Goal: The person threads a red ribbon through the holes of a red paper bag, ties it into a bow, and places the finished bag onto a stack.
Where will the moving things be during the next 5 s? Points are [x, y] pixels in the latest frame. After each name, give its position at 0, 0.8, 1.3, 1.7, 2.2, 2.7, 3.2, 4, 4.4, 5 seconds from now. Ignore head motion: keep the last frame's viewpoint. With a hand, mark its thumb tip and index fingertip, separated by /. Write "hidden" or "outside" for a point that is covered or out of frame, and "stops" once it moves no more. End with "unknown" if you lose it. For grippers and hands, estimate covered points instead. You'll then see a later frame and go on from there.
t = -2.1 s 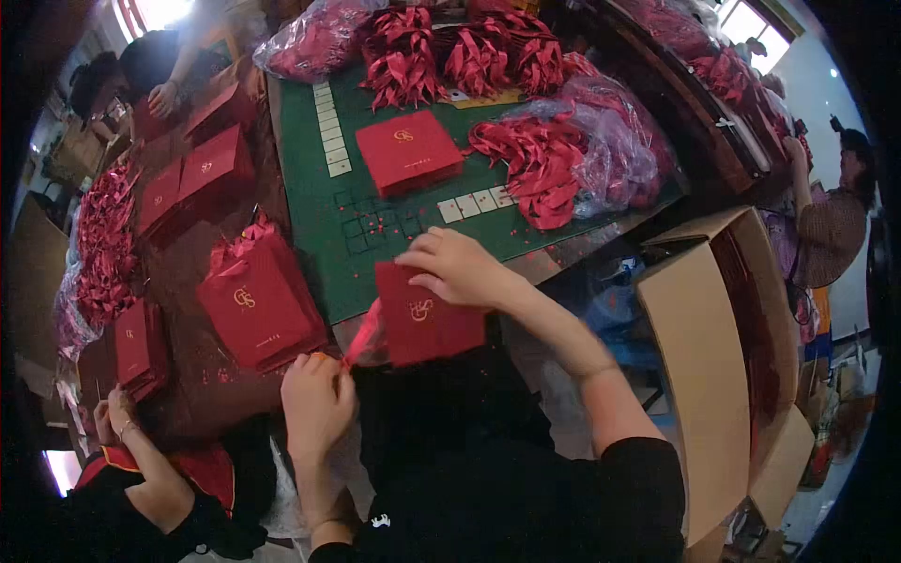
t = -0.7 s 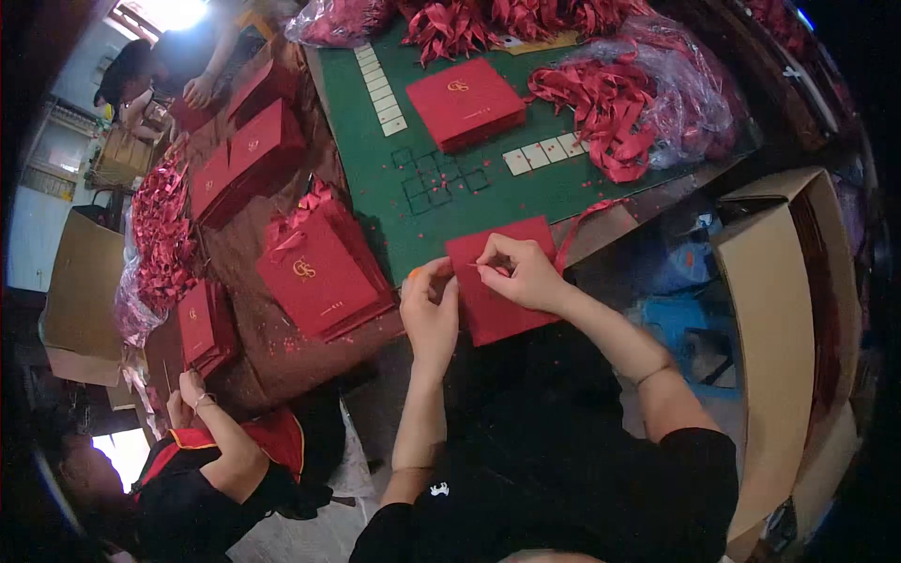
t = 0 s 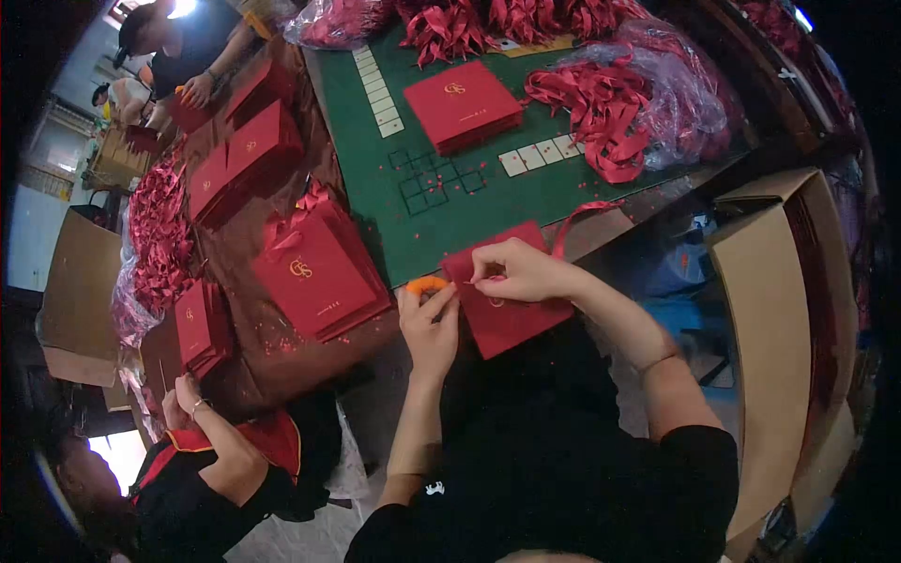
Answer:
red paper bag with gold logo: [507, 291] [509, 295] [510, 295] [505, 294] [506, 279] [501, 278] [500, 278] [503, 278] [502, 276] [553, 269]
red satin ribbon: [566, 228] [562, 230] [486, 287] [547, 253] [505, 307] [503, 272] [502, 271] [509, 268] [508, 289] [470, 342]
left hand: [454, 296]/[452, 285] [447, 292]/[446, 284] [383, 314]/[376, 309] [462, 323]/[448, 286] [477, 310]/[454, 273] [443, 329]/[443, 309] [470, 334]/[465, 321] [482, 338]/[480, 329] [480, 335]/[480, 326] [388, 368]/[386, 362]
right hand: [480, 291]/[482, 286] [471, 293]/[475, 271] [470, 297]/[476, 276] [468, 293]/[471, 272] [578, 368]/[576, 366] [505, 300]/[498, 300] [497, 316]/[499, 306] [497, 323]/[498, 316] [493, 333]/[494, 323] [587, 294]/[565, 272]

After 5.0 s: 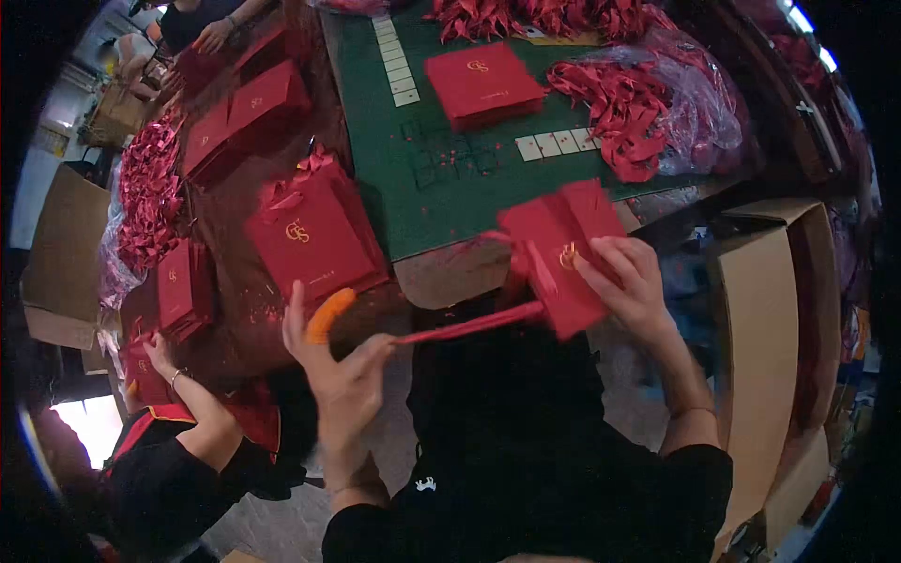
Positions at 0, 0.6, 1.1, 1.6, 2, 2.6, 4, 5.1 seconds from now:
red paper bag with gold logo: [566, 258] [291, 241] [307, 235] stops
red paper bag with gold logo: [483, 77] [483, 77] [483, 77] [484, 203] [496, 221] [495, 243] [499, 263] [505, 266]
red satin ribbon: [479, 324] [281, 162] [294, 166] hidden hidden hidden hidden hidden
red satin ribbon: hidden hidden hidden hidden hidden [615, 52] [480, 269] [476, 260]
left hand: [386, 346]/[385, 338] [225, 282]/[235, 258] [279, 264]/[254, 247] [322, 278]/[263, 269] [486, 213]/[486, 179] [479, 232]/[445, 204] [457, 262]/[450, 244] [469, 271]/[452, 239]
right hand: [597, 286]/[579, 262] [323, 226]/[318, 185] [384, 146]/[402, 84] [514, 257]/[497, 226] [589, 117]/[578, 101] [674, 13]/[672, 8] [474, 275]/[482, 268] [477, 251]/[482, 247]

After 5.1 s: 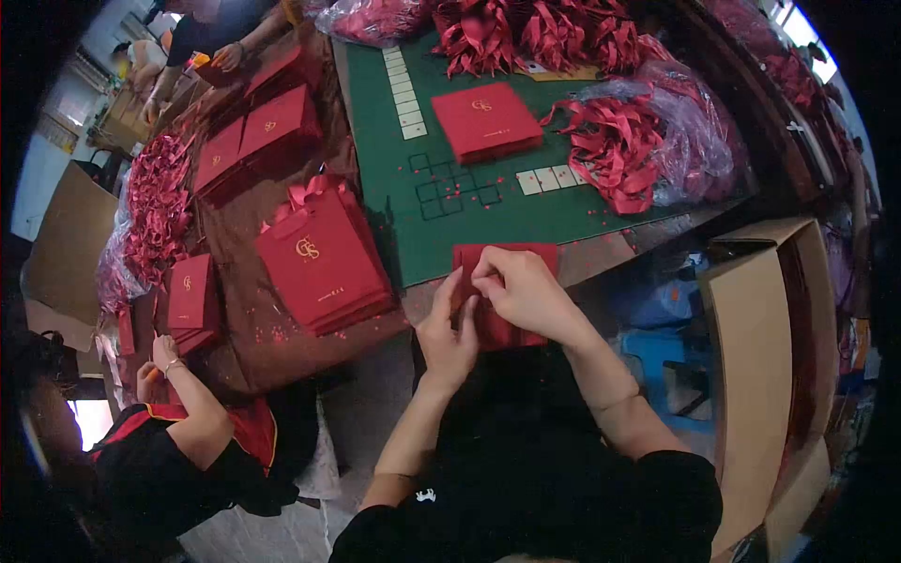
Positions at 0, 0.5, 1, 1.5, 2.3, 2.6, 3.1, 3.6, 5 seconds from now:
red satin ribbon: [479, 289] [472, 286] [484, 296] [479, 271] [486, 288] [486, 284] [436, 308] [493, 301] [505, 288]
left hand: [471, 299]/[457, 268] [469, 301]/[456, 270] [478, 322]/[471, 288] [460, 302]/[454, 275] [448, 306]/[453, 298] [449, 304]/[449, 293] [381, 318]/[375, 299] [483, 319]/[463, 280] [467, 339]/[465, 324]
right hand: [479, 281]/[484, 276] [475, 283]/[479, 279] [488, 303]/[496, 288] [477, 277]/[479, 268] [484, 299]/[486, 276] [482, 295]/[489, 279] [481, 301]/[484, 290] [511, 321]/[505, 293] [499, 329]/[502, 319]

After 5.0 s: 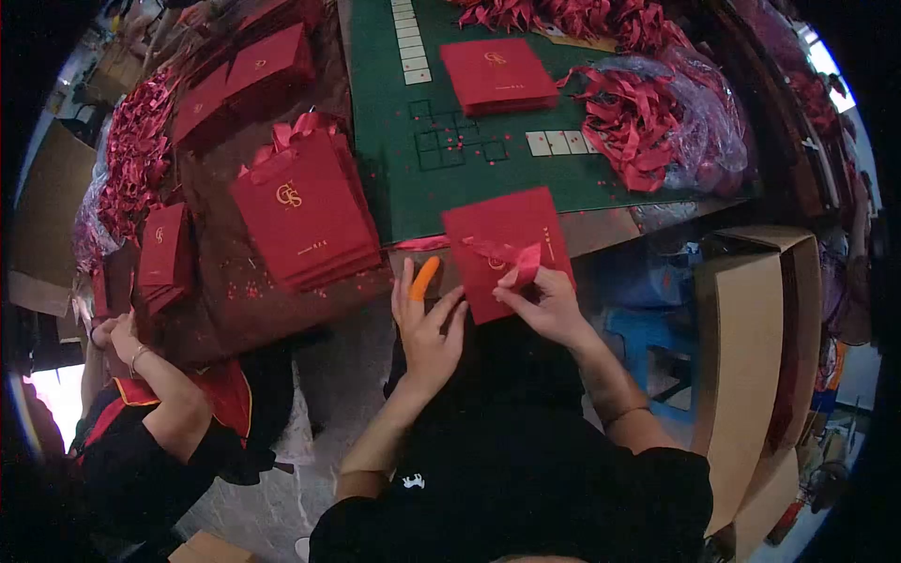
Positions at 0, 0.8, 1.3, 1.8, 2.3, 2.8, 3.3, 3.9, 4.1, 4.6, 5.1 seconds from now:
red paper bag with gold logo: [508, 253] [509, 254] [509, 253] [509, 260] [494, 268] [504, 255] [504, 257] [566, 298] [498, 248] [488, 246] [490, 258]
red satin ribbon: [507, 253] [508, 248] [501, 253] [528, 249] [510, 257] [492, 260] [437, 295] [447, 326] [421, 278] [405, 279] [405, 279]
red satin ribbon: hidden hidden hidden hidden hidden hidden hidden hidden hidden [611, 73] [757, 217]
left hand: [460, 306]/[459, 289] [474, 308]/[476, 297] [468, 313]/[476, 300] [484, 319]/[484, 319] [466, 326]/[467, 325] [423, 313]/[420, 305] [374, 322]/[374, 317] [415, 352]/[411, 342] [395, 308]/[397, 306] [479, 277]/[472, 239] [485, 289]/[448, 229]
right hand: [497, 297]/[501, 286] [494, 298]/[503, 292] [491, 301]/[498, 291] [545, 264]/[532, 272] [572, 228]/[529, 269] [565, 221]/[532, 263] [551, 221]/[529, 257] [577, 239]/[579, 202] [521, 143]/[524, 132] [647, 37]/[643, 35] unknown

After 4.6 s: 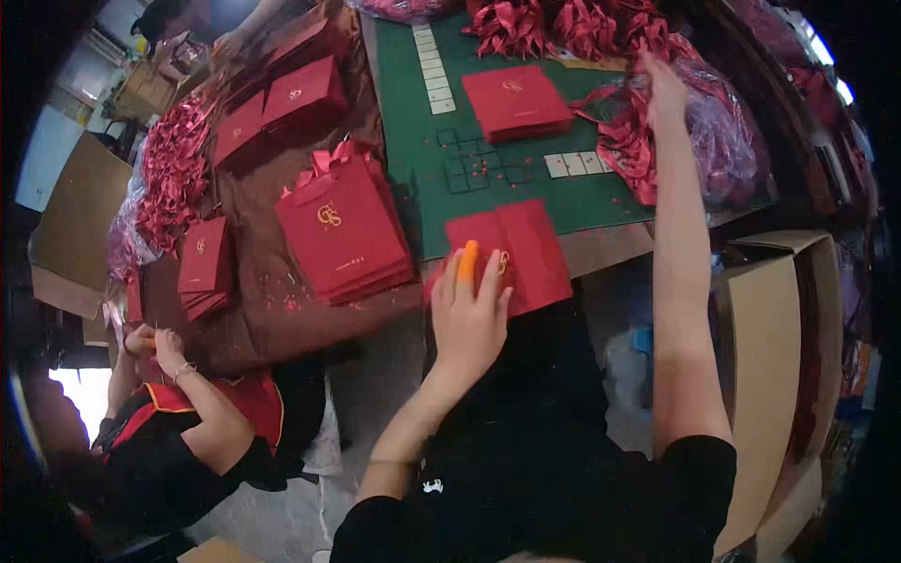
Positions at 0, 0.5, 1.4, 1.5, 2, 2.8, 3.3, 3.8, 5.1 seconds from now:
red paper bag with gold logo: [510, 260] [513, 272] [507, 287] [509, 287] [523, 289] [540, 284] [542, 284] [537, 286] [532, 267]
red satin ribbon: [619, 93] [742, 209] [546, 341] [547, 342] [493, 276] [493, 267] [503, 262] [486, 277] [567, 268]
left hand: [502, 290]/[495, 254] [509, 301]/[473, 246] [454, 290]/[442, 258] [454, 290]/[443, 263] [471, 291]/[468, 270] [487, 282]/[487, 268] [481, 282]/[485, 276] [455, 296]/[454, 289] [510, 293]/[487, 251]

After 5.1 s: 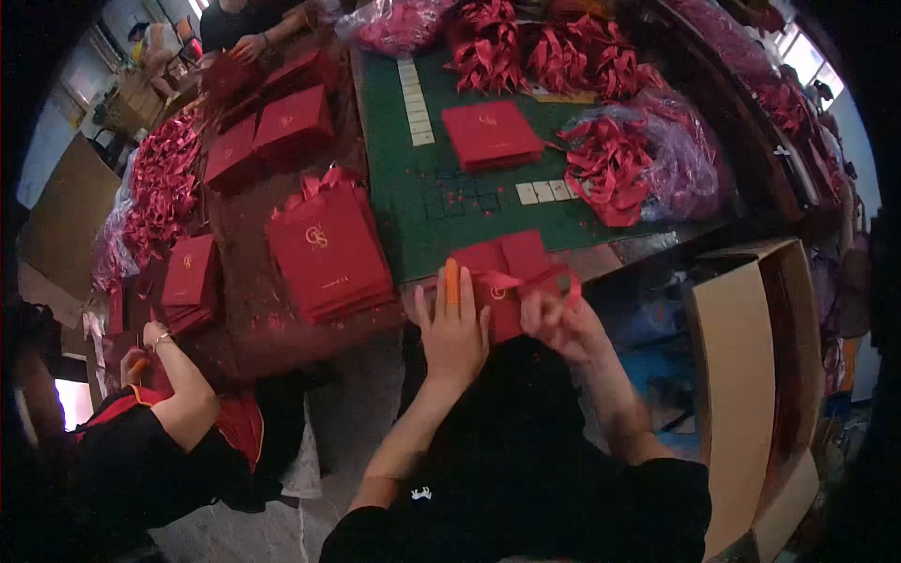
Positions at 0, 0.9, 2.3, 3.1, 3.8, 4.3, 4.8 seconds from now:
red paper bag with gold logo: [504, 284] [505, 284] [497, 288] [506, 280] [480, 236] [320, 247] [326, 248]
red paper bag with gold logo: [491, 131] [491, 131] [491, 131] [491, 131] [491, 131] [491, 131] [493, 171]
red satin ribbon: [535, 280] [517, 283] [506, 276] [491, 292] [468, 246] [301, 204] [304, 202]
left hand: [483, 309]/[462, 271] [473, 333]/[469, 316] [471, 334]/[476, 328] [437, 341]/[441, 332] [297, 346]/[284, 285] [305, 282]/[272, 263] [306, 287]/[275, 269]
right hand: [565, 311]/[548, 326] [500, 323]/[506, 321] [511, 315]/[503, 313] [560, 243]/[517, 272] [516, 232]/[518, 210] [341, 223]/[364, 202] [491, 211]/[484, 175]

